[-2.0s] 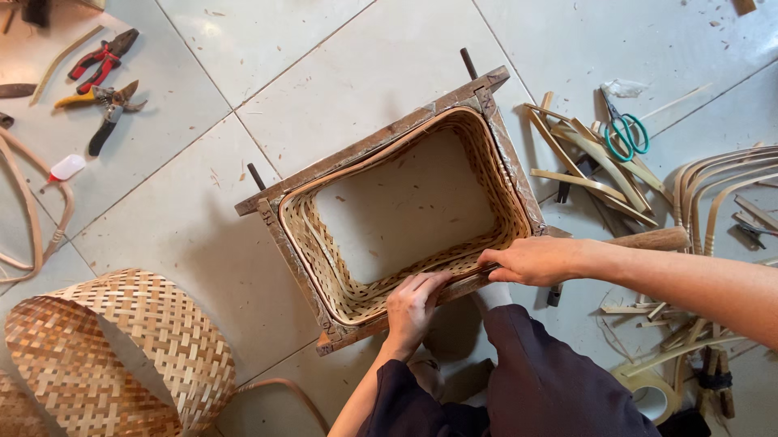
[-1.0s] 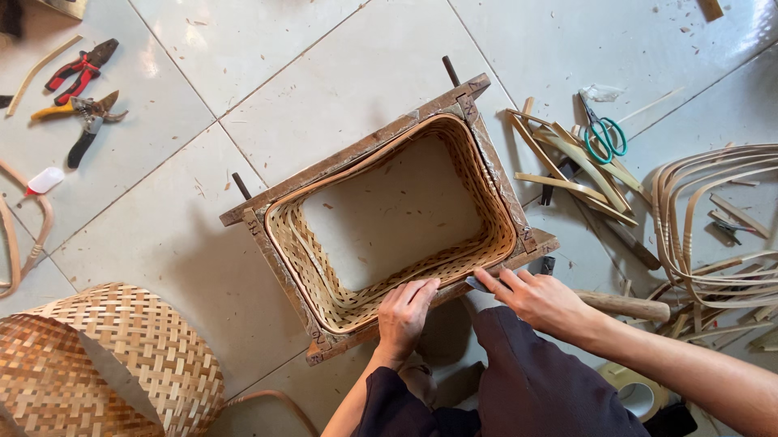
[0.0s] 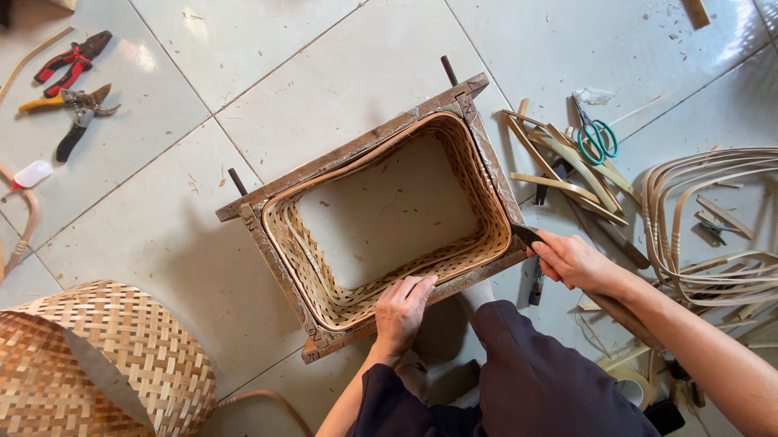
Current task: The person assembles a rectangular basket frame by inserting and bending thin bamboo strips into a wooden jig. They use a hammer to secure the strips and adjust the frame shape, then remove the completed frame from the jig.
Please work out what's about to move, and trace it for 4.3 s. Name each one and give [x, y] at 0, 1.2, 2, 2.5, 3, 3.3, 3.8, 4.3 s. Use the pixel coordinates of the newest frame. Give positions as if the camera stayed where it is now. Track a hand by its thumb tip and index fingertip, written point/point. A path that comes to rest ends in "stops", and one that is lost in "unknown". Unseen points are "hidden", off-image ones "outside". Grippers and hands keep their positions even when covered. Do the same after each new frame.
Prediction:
wooden-handled knife: [590, 291] [549, 238] [556, 217] [529, 195] [530, 175] [529, 175] [475, 261] [435, 272]
left hand: [432, 287]/[432, 277] [478, 229]/[466, 187] [494, 215]/[478, 165] [368, 159]/[371, 144] [362, 160]/[371, 143] [364, 156]/[372, 139] [318, 287]/[319, 278] [352, 320]/[342, 296]
right hand: [535, 243]/[533, 256] [499, 185]/[511, 187] [505, 179]/[509, 196] [474, 143]/[488, 147] [472, 138]/[480, 155] [473, 137]/[482, 153] [408, 270]/[389, 255] [373, 300]/[355, 286]

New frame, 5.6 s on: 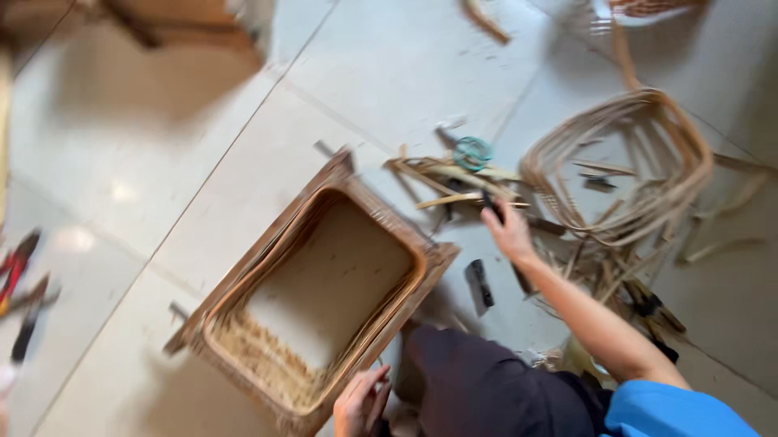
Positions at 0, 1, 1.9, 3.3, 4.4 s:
wooden-handled knife: [508, 243] [498, 260] stops
long bent bamboo rim strip: hidden [533, 216] [412, 291] [376, 308] [379, 318]
left hand: [387, 384]/[385, 366] [371, 301]/[357, 270] [322, 376]/[314, 367] [350, 383]/[327, 373] [352, 377]/[324, 376]
right hand: [485, 213]/[492, 199] [441, 273]/[447, 269] [383, 328]/[347, 342] [349, 166]/[359, 159] [447, 257]/[420, 251]

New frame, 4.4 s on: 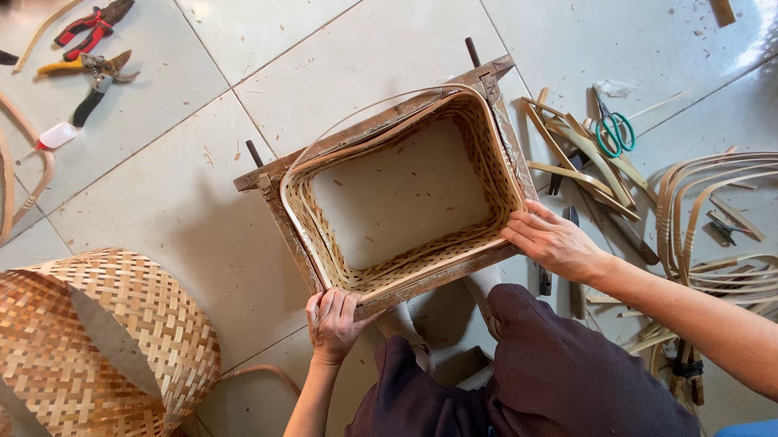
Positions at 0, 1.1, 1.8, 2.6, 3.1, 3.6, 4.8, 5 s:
long bent bamboo rim strip: [432, 269] [422, 275] [417, 269] [408, 271] [429, 268] [423, 273] [423, 281] [409, 285]
left hand: [380, 308]/[356, 296] [378, 314]/[351, 303] [288, 209]/[269, 216] [337, 179]/[327, 162] [380, 166]/[384, 148] [380, 162]/[379, 150] [383, 180]/[374, 152] [394, 170]/[355, 120]
right hand: [529, 244]/[504, 226] [347, 131]/[339, 128] [367, 171]/[374, 165] [367, 168]/[358, 160] [484, 176]/[507, 150] [489, 156]/[490, 147] [478, 139]/[465, 100] [420, 221]/[408, 194]

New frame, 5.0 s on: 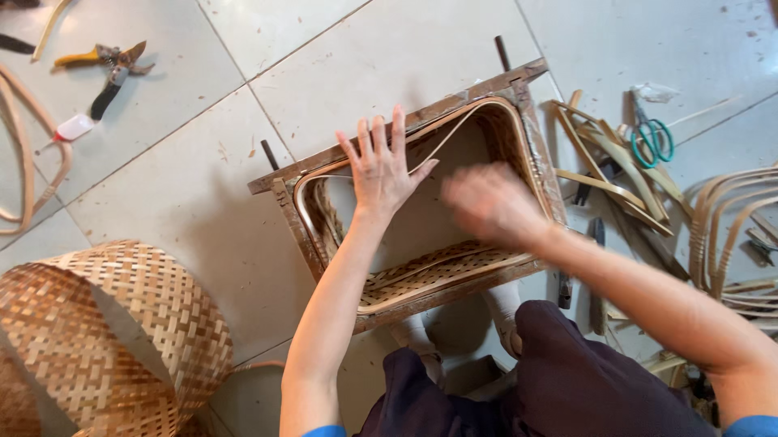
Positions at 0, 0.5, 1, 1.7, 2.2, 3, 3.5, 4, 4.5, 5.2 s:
long bent bamboo rim strip: [444, 283] [442, 269] [454, 273] [460, 267] [458, 262] [435, 272] [446, 270] [441, 267] [431, 266] [477, 289]
left hand: [433, 161]/[395, 107] [445, 153]/[406, 105] [445, 148]/[408, 111] [445, 176]/[423, 131] [461, 266]/[464, 257] [456, 268]/[463, 245] [464, 261]/[453, 246] [449, 135]/[414, 105] [446, 127]/[413, 104] [452, 134]/[421, 113]
right hand: [459, 216]/[447, 188] [414, 291]/[419, 280] [412, 289]/[417, 278] [477, 280]/[470, 260] [543, 241]/[554, 236] [319, 241]/[335, 238] [323, 246]/[335, 234] [333, 244]/[323, 234] [318, 252]/[329, 249] [423, 248]/[421, 235]

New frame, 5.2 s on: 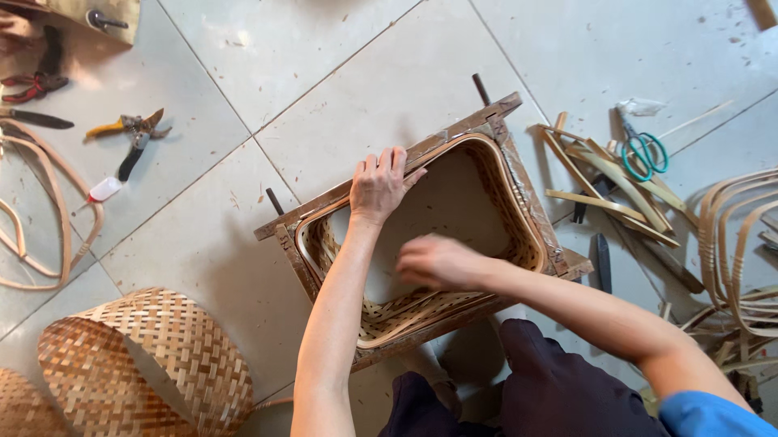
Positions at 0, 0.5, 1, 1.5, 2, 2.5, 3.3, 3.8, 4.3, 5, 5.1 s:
wooden jig holding a woven basket: [419, 239] [419, 239] [430, 225] [375, 210] [357, 203] [385, 236] [378, 255] [383, 261] stops
long bent bamboo rim strip: [444, 310] [370, 318] stops
short flat bamboo stick: hidden hidden hidden [648, 217] [593, 190] [619, 192] [394, 219] [400, 218] [384, 214] [399, 218] [398, 220]
left hand: [423, 169]/[393, 154] [417, 212]/[383, 178] [472, 311]/[461, 273] [411, 309]/[421, 267] [458, 291]/[443, 269] [498, 276]/[459, 239] [482, 244]/[466, 223] [476, 240]/[473, 228] [464, 232]/[456, 217] [436, 223]/[447, 215] [445, 222]/[453, 215]
right hand: [407, 277]/[405, 265] [578, 246]/[576, 231] [569, 266]/[573, 233] [513, 289]/[504, 263] [634, 220]/[643, 212] [712, 216]/[714, 210] [309, 210]/[329, 197] [317, 204]/[336, 192] [332, 209]/[331, 188] [354, 215]/[337, 199] [352, 215]/[337, 200]

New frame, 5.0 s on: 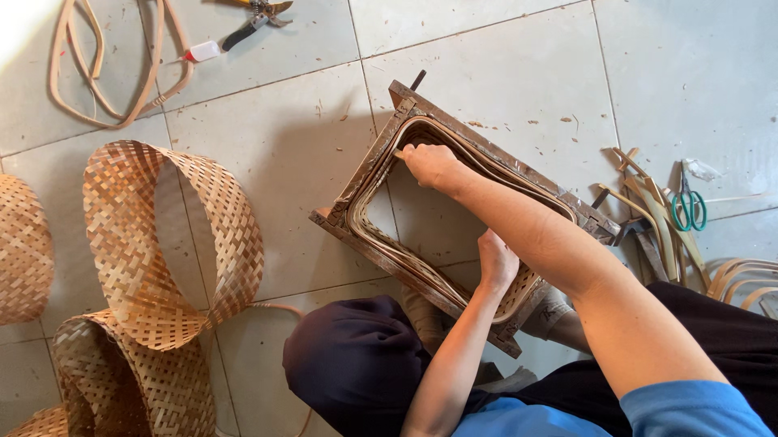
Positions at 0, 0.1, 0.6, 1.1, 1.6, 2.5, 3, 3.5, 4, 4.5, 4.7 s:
short flat bamboo stick: hidden hidden hidden hidden hidden [610, 155] [464, 223] [445, 235] [426, 232] [423, 216] [422, 216]
left hand: [498, 219]/[511, 217] [507, 221]/[516, 218] [427, 197]/[427, 200] [351, 186]/[364, 186] [357, 184]/[373, 181] [506, 284]/[506, 268] [517, 277]/[514, 261] [494, 279]/[496, 271] [480, 266]/[478, 252] [465, 237]/[476, 233] [462, 236]/[472, 231]
right hand: [424, 179]/[416, 157] [423, 177]/[416, 158] [399, 185]/[398, 178] [369, 164]/[373, 170] [377, 165]/[377, 168] [605, 98]/[606, 90] [436, 181]/[438, 169] [411, 204]/[422, 198] [393, 198]/[391, 183] [391, 180]/[393, 175] [390, 182]/[391, 176]

